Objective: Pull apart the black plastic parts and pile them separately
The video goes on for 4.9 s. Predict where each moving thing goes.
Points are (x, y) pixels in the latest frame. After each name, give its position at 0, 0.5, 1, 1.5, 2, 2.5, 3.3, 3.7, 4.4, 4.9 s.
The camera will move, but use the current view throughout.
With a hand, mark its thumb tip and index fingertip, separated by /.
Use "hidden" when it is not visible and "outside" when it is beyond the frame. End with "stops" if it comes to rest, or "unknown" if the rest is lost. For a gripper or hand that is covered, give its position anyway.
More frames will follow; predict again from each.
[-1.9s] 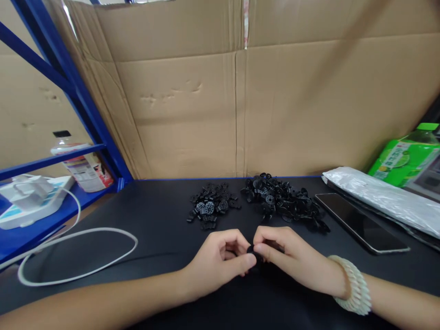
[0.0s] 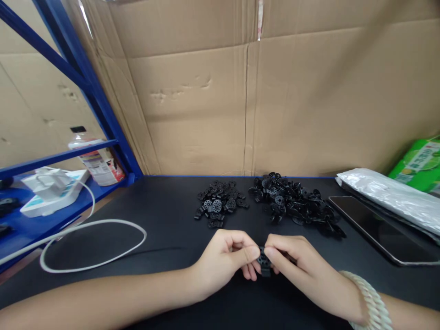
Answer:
black plastic part: hidden hidden (277, 218) (269, 213) (267, 264) (265, 257) (267, 265) hidden hidden hidden
black plastic part: hidden hidden hidden hidden hidden hidden hidden hidden (271, 211) (256, 246)
left hand: (268, 250)/(259, 262) (218, 192)/(219, 197) (241, 242)/(254, 231) (249, 258)/(262, 248) (261, 262)/(264, 264) (261, 260)/(255, 261) (267, 257)/(260, 268) (217, 196)/(213, 203) (252, 262)/(262, 247) (265, 265)/(262, 239)
right hand: (263, 249)/(275, 274) (265, 243)/(271, 268) (285, 221)/(273, 217) (280, 219)/(273, 220) (263, 250)/(268, 252) (265, 248)/(260, 241) (265, 245)/(269, 253) (271, 242)/(270, 250) (281, 222)/(273, 225) (264, 254)/(267, 263)

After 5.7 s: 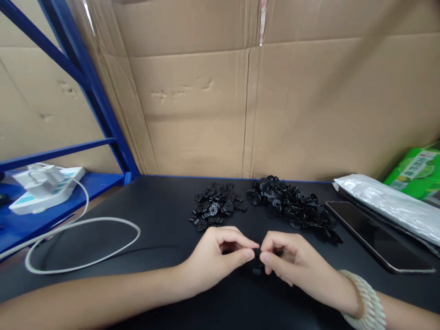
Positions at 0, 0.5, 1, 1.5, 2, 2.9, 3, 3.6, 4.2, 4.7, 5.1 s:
black plastic part: (257, 261) (207, 193) hidden hidden hidden hidden hidden hidden hidden hidden hidden
black plastic part: hidden hidden hidden hidden hidden (261, 250) (255, 265) (254, 247) (260, 254) (262, 262) (262, 261)
left hand: (254, 252)/(259, 249) (211, 197)/(216, 191) (242, 262)/(260, 260) (241, 259)/(260, 258) (241, 255)/(261, 259) (258, 255)/(248, 247) (254, 249)/(245, 249) (249, 239)/(245, 242) (260, 259)/(258, 255) (260, 259)/(255, 260) (260, 255)/(256, 258)
right hand: (259, 255)/(264, 266) (264, 277)/(267, 285) (293, 216)/(295, 223) (324, 195)/(323, 198) (310, 190)/(302, 190) (271, 238)/(274, 244) (268, 250)/(270, 258) (257, 267)/(258, 258) (256, 252)/(269, 259) (257, 248)/(273, 264) (258, 246)/(270, 262)

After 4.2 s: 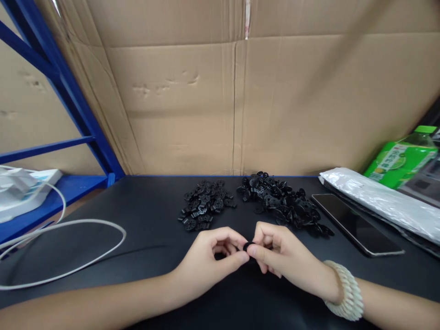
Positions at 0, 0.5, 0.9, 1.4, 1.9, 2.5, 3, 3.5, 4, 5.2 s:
black plastic part: hidden hidden hidden hidden hidden (250, 216) (255, 241) (259, 256) (254, 264) hidden
left hand: (248, 255)/(247, 252) (248, 255)/(244, 257) (248, 251)/(245, 255) (201, 189)/(202, 188) (254, 220)/(255, 198) (244, 242)/(250, 208) (246, 269)/(247, 255) (262, 278)/(259, 256) (255, 246)/(248, 259) (203, 192)/(209, 184)
right hand: (244, 249)/(257, 255) (245, 245)/(261, 259) (246, 243)/(259, 258) (250, 238)/(252, 255) (250, 285)/(258, 306) (258, 231)/(265, 249) (259, 235)/(269, 259) (260, 247)/(280, 264) (252, 252)/(269, 273) (253, 250)/(253, 269)

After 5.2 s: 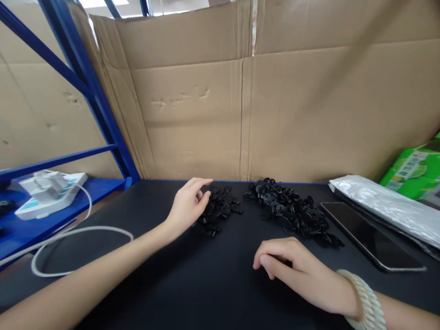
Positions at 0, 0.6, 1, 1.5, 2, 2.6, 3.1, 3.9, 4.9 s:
black plastic part: hidden hidden hidden (300, 201) (255, 236) (257, 252) (260, 258) (259, 263) hidden
left hand: (212, 196)/(217, 189) (251, 282)/(274, 271) (249, 278)/(276, 271) (257, 275)/(270, 261) (253, 233)/(257, 239) (255, 261)/(254, 272) (262, 264)/(253, 270) (259, 256)/(253, 266) (237, 241)/(245, 236)
right hand: (259, 255)/(258, 274) (307, 197)/(309, 201) (307, 211)/(316, 217) (299, 193)/(302, 201) (273, 237)/(270, 243) (254, 258)/(270, 269) (256, 257)/(268, 271) (259, 246)/(272, 273) (285, 210)/(285, 237)

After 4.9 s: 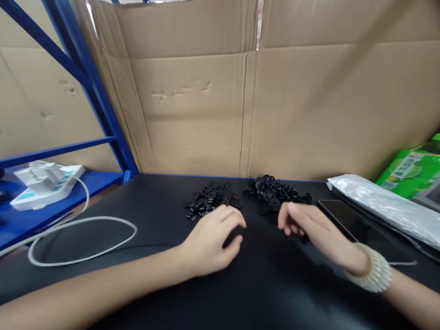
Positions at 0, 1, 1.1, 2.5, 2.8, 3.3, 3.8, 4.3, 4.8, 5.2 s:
black plastic part: hidden (297, 205) (297, 202) (258, 256) hidden hidden hidden hidden hidden hidden
left hand: (236, 234)/(244, 229) (248, 261)/(259, 264) (249, 258)/(260, 257) (255, 246)/(253, 258) (224, 198)/(220, 209) (208, 187)/(206, 192) (249, 263)/(253, 260) (249, 264)/(258, 253) stops
right hand: (285, 204)/(284, 231) (298, 210)/(307, 217) (298, 194)/(305, 205) (259, 242)/(269, 262) (262, 237)/(261, 255) (262, 237)/(267, 262) (292, 201)/(292, 203) (290, 209)/(289, 215) (295, 196)/(296, 203) (298, 198)/(298, 206)

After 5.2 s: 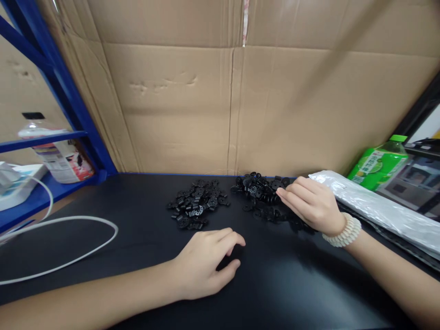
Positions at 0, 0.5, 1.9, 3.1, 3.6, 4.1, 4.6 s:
black plastic part: hidden hidden (240, 250) (236, 236) (238, 235) (231, 230) hidden
left hand: (234, 261)/(244, 249) (234, 262)/(243, 250) (243, 244)/(237, 234) (235, 239)/(233, 228) (230, 237)/(235, 234) (188, 187)/(190, 184) (196, 199)/(201, 199)
right hand: (282, 194)/(282, 201) (277, 197)/(282, 205) (241, 249)/(249, 256) (239, 245)/(240, 240) (245, 241)/(244, 239) (240, 234)/(237, 237) (217, 220)/(215, 221)

